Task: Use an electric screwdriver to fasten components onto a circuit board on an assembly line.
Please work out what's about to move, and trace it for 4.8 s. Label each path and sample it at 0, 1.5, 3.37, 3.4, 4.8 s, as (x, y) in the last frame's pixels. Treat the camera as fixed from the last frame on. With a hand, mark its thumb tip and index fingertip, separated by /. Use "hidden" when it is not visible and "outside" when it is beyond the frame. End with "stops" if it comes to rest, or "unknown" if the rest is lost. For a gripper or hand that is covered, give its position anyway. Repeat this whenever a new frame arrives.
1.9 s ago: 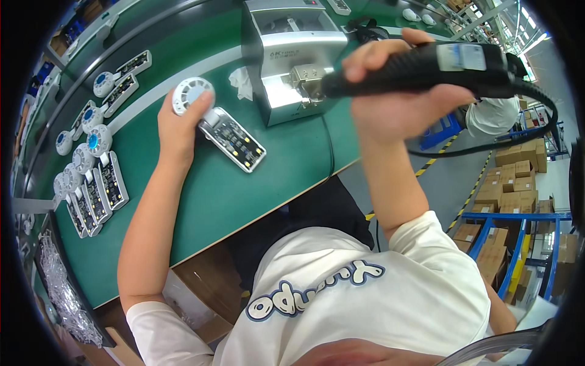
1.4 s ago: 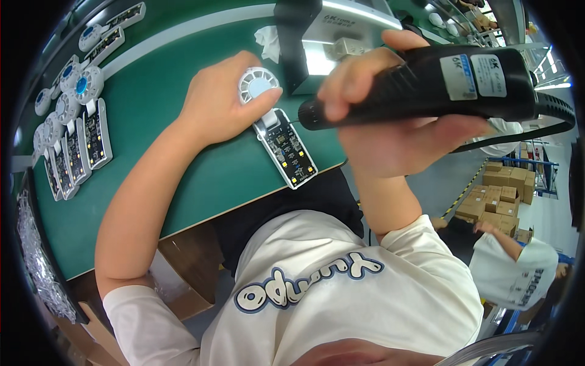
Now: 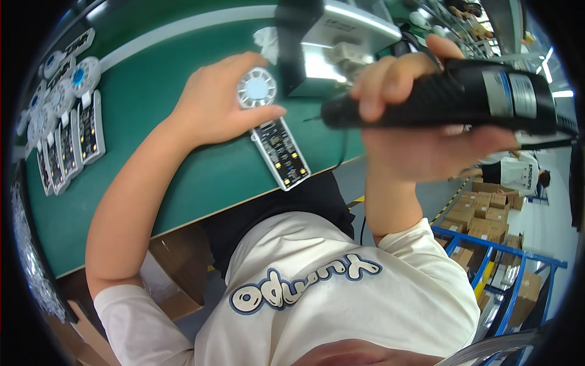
black electric screwdriver: (443, 98) (456, 88) (426, 162) (422, 163) (398, 118)
white handheld fan with exposed circuit board: (271, 128) (270, 129) (258, 123) (256, 125) (87, 36)
left hand: (266, 101)/(260, 65) (259, 96)/(247, 67) (261, 86)/(243, 60) (262, 87)/(243, 61) outside
right hand: (512, 166)/(439, 23) (499, 151)/(452, 33) (491, 214)/(436, 91) (488, 218)/(429, 95) (420, 116)/(398, 101)

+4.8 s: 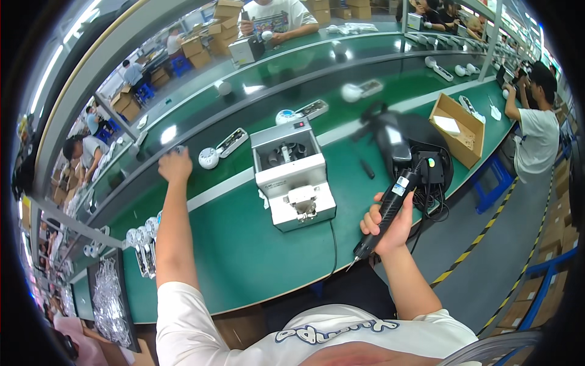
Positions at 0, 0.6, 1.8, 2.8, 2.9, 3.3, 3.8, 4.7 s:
black electric screwdriver: (388, 210) (384, 214) (289, 244) (331, 200) (322, 188) (268, 256) (255, 253) (301, 263)
white handheld fan with exposed circuit board: (178, 152) (201, 214) (279, 258) (279, 259) (274, 255) (278, 253) (282, 251) (272, 248)
left hand: (186, 148)/(174, 156) (187, 197)/(200, 185) (275, 245)/(262, 222) (272, 242)/(259, 223) (268, 241)/(255, 222) (271, 239)/(255, 216) (275, 239)/(258, 218) (263, 233)/(248, 216)
right hand: (413, 194)/(378, 197) (411, 188)/(373, 192) (345, 270)/(257, 214) (388, 242)/(309, 163) (388, 218)/(299, 158) (326, 286)/(231, 225) (304, 278)/(225, 230) (359, 299)/(268, 234)

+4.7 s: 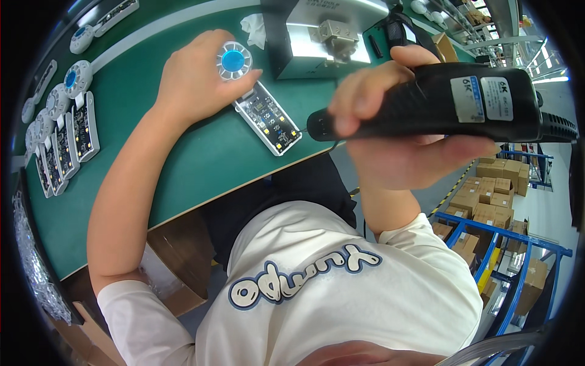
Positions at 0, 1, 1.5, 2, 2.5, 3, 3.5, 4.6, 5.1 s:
black electric screwdriver: (430, 105) (451, 52) (412, 123) (400, 141) (384, 151) (412, 98) (395, 102) (386, 90) (474, 70)
white handheld fan with exposed circuit board: (255, 99) (269, 96) (230, 107) (204, 109) (180, 107) (190, 72) outside hidden (70, 35)
white handheld fan with exposed circuit board: hidden (69, 41) (69, 41) (69, 41) (69, 41) (69, 41) (69, 41) (165, 53) (263, 97)
left hand: (251, 73)/(231, 47) (245, 74)/(228, 45) (247, 71)/(226, 45) (250, 70)/(229, 41) (252, 68)/(231, 39) (221, 58)/(195, 37) (132, 5)/(103, 19) (160, 34)/(156, 18) (244, 87)/(232, 46)
right hand: (489, 169)/(404, 43) (495, 113)/(435, 2) (489, 183)/(391, 41) (488, 206)/(387, 45) (479, 228)/(374, 80) (451, 92)/(414, 71) (421, 96)/(395, 83) (412, 87)/(379, 68) (515, 121)/(461, 25)

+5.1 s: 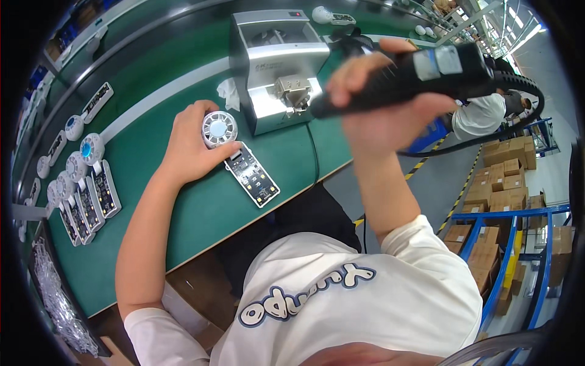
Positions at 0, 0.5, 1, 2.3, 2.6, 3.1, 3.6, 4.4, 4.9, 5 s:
black electric screwdriver: (404, 81) (350, 99) (308, 100) (294, 109) (298, 121) (370, 93) (418, 94) (293, 123) (320, 115) (388, 105)
white handheld fan with exposed circuit board: (238, 157) (223, 164) (207, 164) (211, 170) (204, 171) (210, 162) (228, 162) (211, 175) (207, 177) (217, 174)
left hand: (230, 145)/(213, 111) (239, 145)/(225, 112) (242, 142)/(227, 113) (245, 141)/(228, 111) (248, 141)/(231, 109) (247, 141)/(231, 109) (242, 145)/(227, 114) stops
right hand: (462, 111)/(381, 43) (441, 127)/(325, 47) (400, 125)/(265, 65) (398, 135)/(243, 69) (406, 154)/(250, 71) (482, 148)/(374, 11) (483, 161)/(433, 47) (399, 160)/(249, 80) (416, 144)/(279, 78) (460, 139)/(363, 53)

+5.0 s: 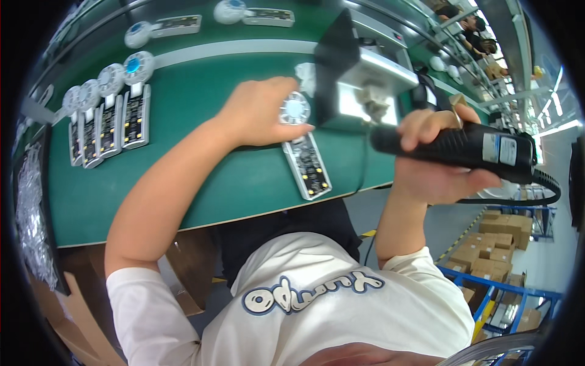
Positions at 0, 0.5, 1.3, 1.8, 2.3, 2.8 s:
black electric screwdriver: (457, 146) (456, 114) (414, 174) (453, 133) (414, 187) (399, 205)
white handheld fan with exposed circuit board: (303, 145) (287, 139) (292, 138) (287, 140) (293, 137) (295, 137)
left hand: (298, 125)/(292, 92) (287, 121)/(281, 91) (294, 116)/(286, 83) (291, 120)/(283, 88) (291, 117)/(286, 83) (295, 114)/(285, 83)
right hand: (495, 191)/(458, 100) (494, 162)/(450, 82) (467, 214)/(402, 128) (483, 192)/(463, 93) (473, 237)/(417, 128) (453, 249)/(381, 152)

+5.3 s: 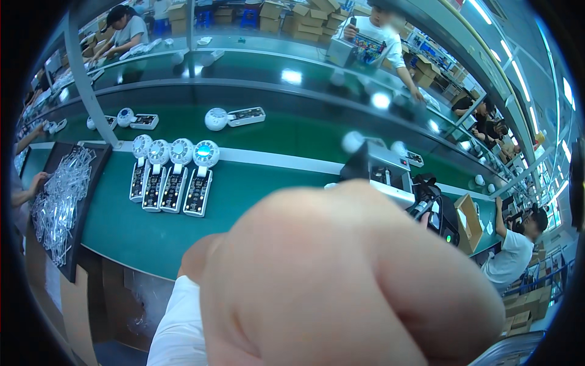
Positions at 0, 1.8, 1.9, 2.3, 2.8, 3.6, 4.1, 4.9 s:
black electric screwdriver: (428, 210) hidden hidden (425, 208) (409, 226) (407, 233) (410, 229) (394, 196)
white handheld fan with exposed circuit board: (407, 154) (407, 154) (407, 154) (407, 154) (407, 154) (317, 136) (303, 132) (282, 130)
left hand: (390, 273)/(364, 274) (355, 281)/(336, 279) (348, 282)/(331, 279) (377, 268)/(360, 266) (374, 254)/(360, 252) (309, 127)/(294, 117) (318, 130)/(317, 120) (237, 145)/(239, 119)
right hand: (430, 214)/(406, 214) (431, 217)/(407, 216) (431, 217)/(407, 216) (431, 217)/(407, 215) (429, 214)/(406, 213) (430, 220)/(406, 218) (427, 210)/(411, 208) (399, 166)/(386, 179)

